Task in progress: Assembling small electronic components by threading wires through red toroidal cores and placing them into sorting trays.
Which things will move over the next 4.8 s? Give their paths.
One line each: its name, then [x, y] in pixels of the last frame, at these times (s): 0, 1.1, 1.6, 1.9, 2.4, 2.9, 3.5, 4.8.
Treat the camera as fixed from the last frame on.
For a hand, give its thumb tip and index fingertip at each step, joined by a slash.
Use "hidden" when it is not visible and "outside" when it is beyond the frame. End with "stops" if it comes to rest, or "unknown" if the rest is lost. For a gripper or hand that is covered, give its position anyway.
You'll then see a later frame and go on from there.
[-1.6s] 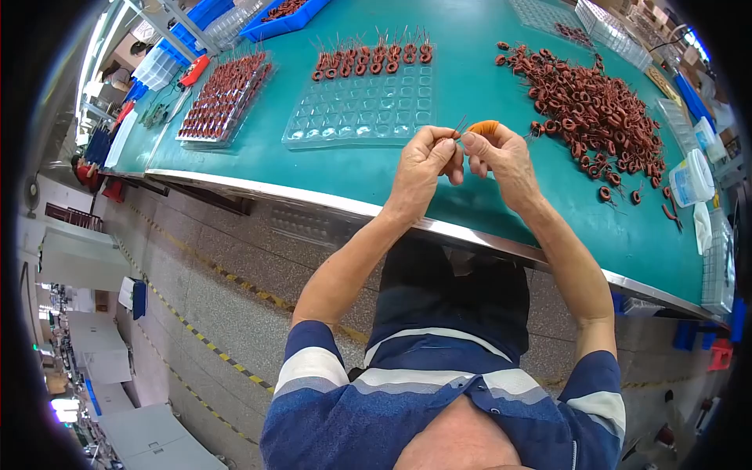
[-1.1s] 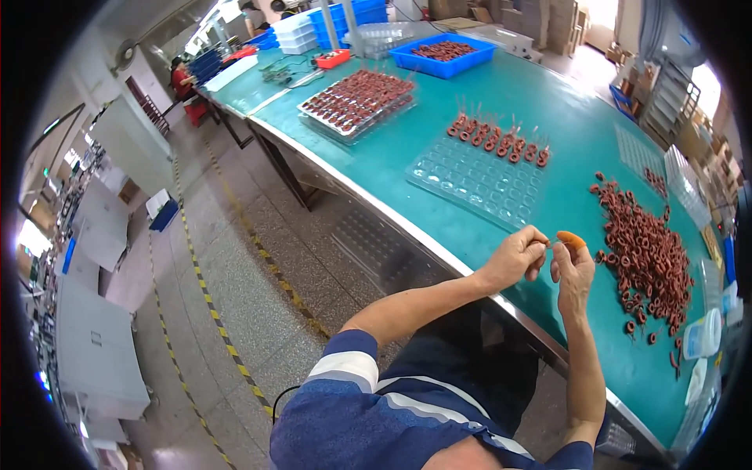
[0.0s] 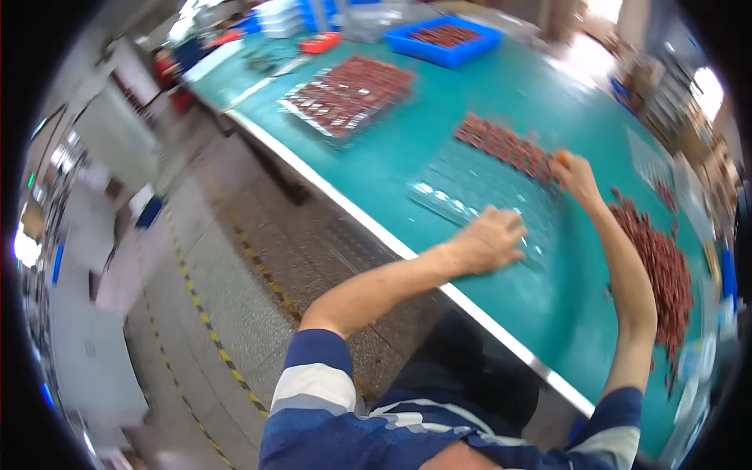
red toroidal coil with wire leads: hidden [611, 281] [599, 278] [585, 284] [583, 286] [581, 288] [579, 298] [574, 294]
left hand: [517, 257]/[522, 233] [521, 244]/[524, 220] [523, 236]/[526, 215] [579, 275]/[574, 255] [595, 292]/[591, 297] [588, 304]/[597, 291] [588, 310]/[590, 298] [581, 298]/[579, 294]
right hand: [552, 163]/[553, 167] [610, 292]/[615, 278] [608, 285]/[603, 271] [593, 291]/[596, 271] [602, 292]/[590, 287] [604, 287]/[590, 282] [595, 300]/[589, 294] [591, 295]/[586, 299]

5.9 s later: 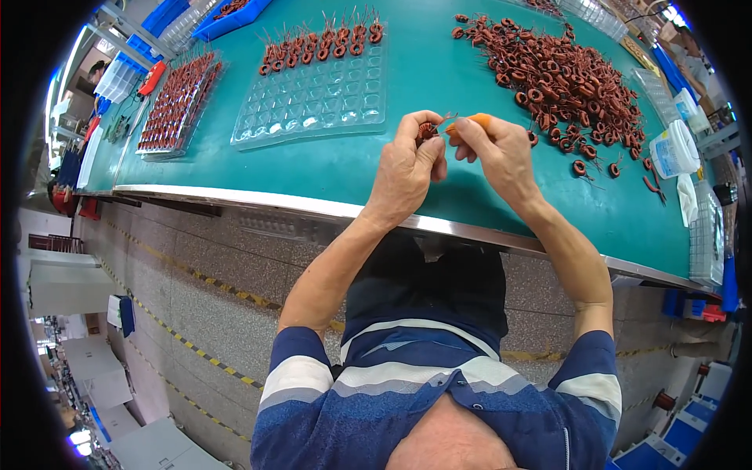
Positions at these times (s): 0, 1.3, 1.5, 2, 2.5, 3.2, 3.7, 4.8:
red toroidal coil with wire leads: [427, 132] [431, 151] [447, 144] [432, 148] [428, 141] [441, 142] [443, 133] [447, 131]
left hand: [443, 138]/[442, 125] [445, 153]/[449, 144] [448, 150]/[452, 143] [447, 151]/[451, 152] [435, 137]/[453, 146] [448, 156]/[447, 132] [451, 144]/[447, 133] [453, 129]/[460, 135]
right hand: [460, 123]/[450, 139] [453, 134]/[453, 137] [455, 129]/[456, 138] [456, 135]/[456, 128] [452, 139]/[459, 135] [464, 126]/[462, 141] [469, 125]/[470, 135] [470, 115]/[461, 129]

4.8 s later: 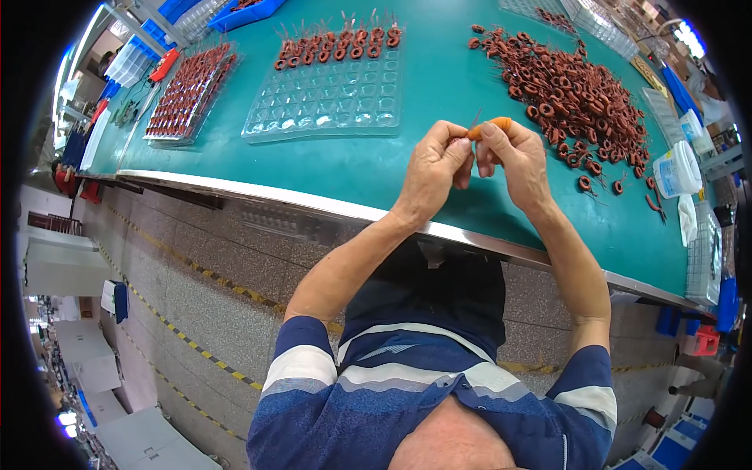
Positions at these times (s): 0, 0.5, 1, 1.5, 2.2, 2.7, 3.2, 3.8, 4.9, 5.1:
red toroidal coil with wire leads: [461, 140] [404, 50] [398, 53] stops
red toroidal coil with wire leads: hidden [534, 151] [534, 151] [513, 161] [481, 176] [456, 163] [461, 172] [461, 160] [440, 162] [439, 170]
left hand: [466, 138]/[471, 144] [420, 162]/[412, 140] [426, 173]/[424, 155] [426, 167]/[426, 156] [477, 185]/[478, 166] [444, 145]/[463, 165] [474, 185]/[475, 165] [473, 167]/[477, 153] [455, 176]/[459, 155] [451, 181]/[454, 162]
right hand: [483, 126]/[473, 138] [416, 35]/[419, 44] [398, 39]/[407, 34] [543, 178]/[542, 153] [482, 164]/[481, 149] [482, 164]/[488, 146] [481, 156]/[468, 158] [495, 178]/[498, 174] [514, 171]/[481, 178] [511, 164]/[479, 178]

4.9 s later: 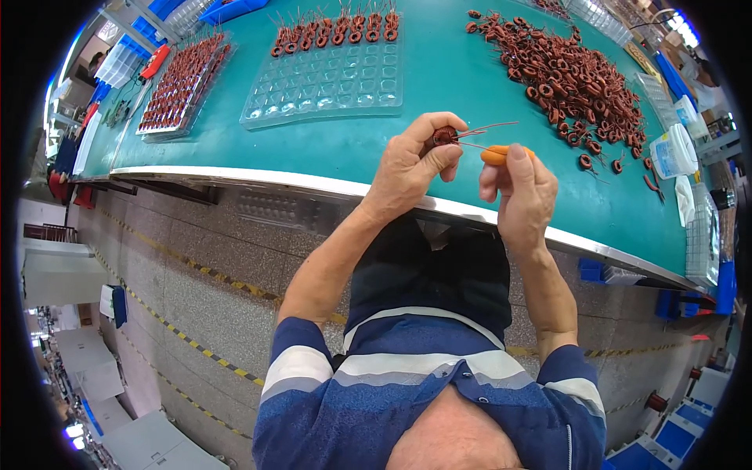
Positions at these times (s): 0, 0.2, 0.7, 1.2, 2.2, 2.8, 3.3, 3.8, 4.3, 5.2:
red toroidal coil with wire leads: [445, 137] [445, 147] [449, 150] [435, 141] [458, 152] [440, 156] [444, 150] [419, 138] [380, 31] [386, 44]
left hand: [462, 151]/[464, 130] [458, 155]/[460, 138] [440, 141]/[450, 152] [435, 133]/[445, 143] [462, 163]/[454, 150] [453, 158]/[462, 154] [447, 153]/[454, 150] [435, 140]/[443, 142] [419, 142]/[409, 119] [423, 145]/[420, 127]
right hand: [520, 145]/[487, 153] [515, 139]/[485, 153] [496, 143]/[479, 154] [503, 140]/[490, 140] [479, 152]/[475, 164] [460, 154]/[461, 151] [459, 149]/[457, 150] [456, 137]/[459, 127] [405, 27]/[408, 27] [521, 62]/[519, 46]

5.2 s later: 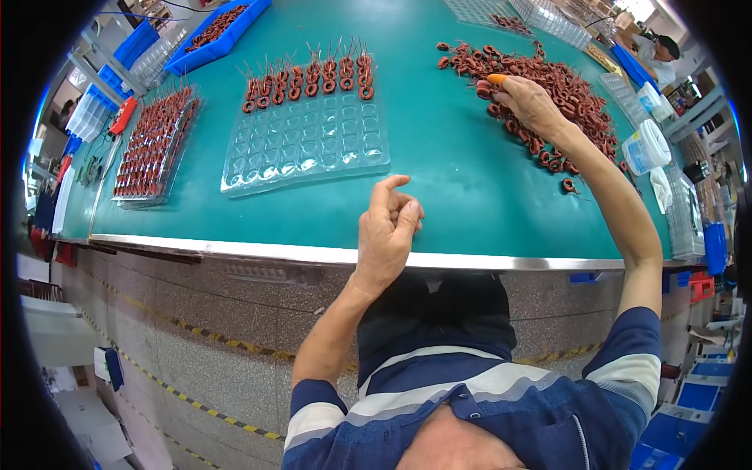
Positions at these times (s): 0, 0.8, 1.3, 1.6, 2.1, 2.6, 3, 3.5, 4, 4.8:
red toroidal coil with wire leads: [484, 89] [488, 123] [490, 151] [513, 146] [475, 146] [466, 158] [455, 164] [448, 168] [443, 175] [438, 189]
left hand: [414, 202]/[409, 182] [472, 144]/[470, 152] [501, 167]/[501, 145] [512, 165]/[512, 147] [484, 146]/[482, 130] [486, 166]/[480, 154] [476, 168]/[471, 156] [470, 178]/[464, 158] [446, 177]/[448, 179] [408, 194]/[414, 190]
right hand: [496, 95]/[492, 79] [482, 137]/[469, 132] [506, 131]/[488, 133] [523, 134]/[510, 132] [488, 158]/[501, 150] [512, 143]/[493, 147] [500, 153]/[482, 156] [492, 169]/[472, 168] [488, 172]/[479, 159] [445, 203]/[444, 201]

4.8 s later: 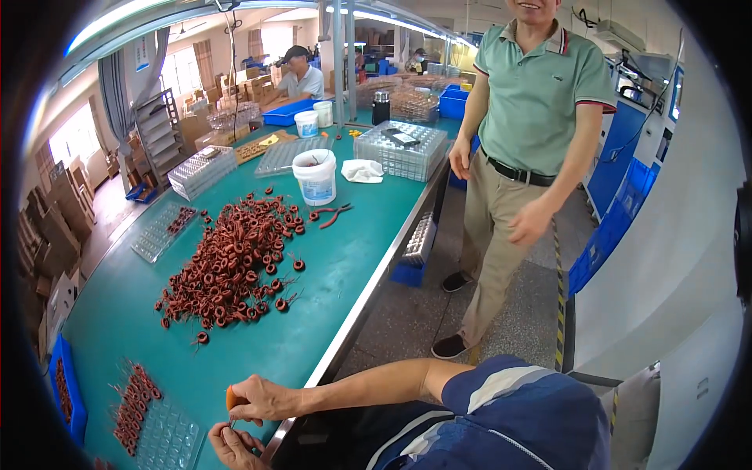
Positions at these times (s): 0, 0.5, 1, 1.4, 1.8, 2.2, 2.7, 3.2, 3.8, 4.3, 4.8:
red toroidal coil with wire leads: [224, 411] [231, 416] [245, 418] [255, 421] [242, 423] [239, 423] [236, 423] [240, 413] [188, 409] [155, 393] hidden
left hand: [224, 425]/[227, 417] [231, 410]/[230, 407] [255, 422]/[243, 412] [264, 432]/[256, 424] [257, 421]/[240, 423] [241, 415]/[238, 403] [233, 416]/[239, 408] [232, 415]/[245, 408] [227, 432]/[219, 423] [241, 429]/[234, 422] [238, 439]/[238, 433]
right hand: [234, 414]/[237, 410] [237, 400]/[244, 408] [241, 399]/[249, 409] [250, 409]/[262, 412] [239, 406]/[248, 411] [236, 410]/[239, 412] [227, 405]/[231, 399] [229, 385]/[237, 392] [178, 395]/[182, 392] [145, 386]/[148, 383] [142, 400]/[144, 390]

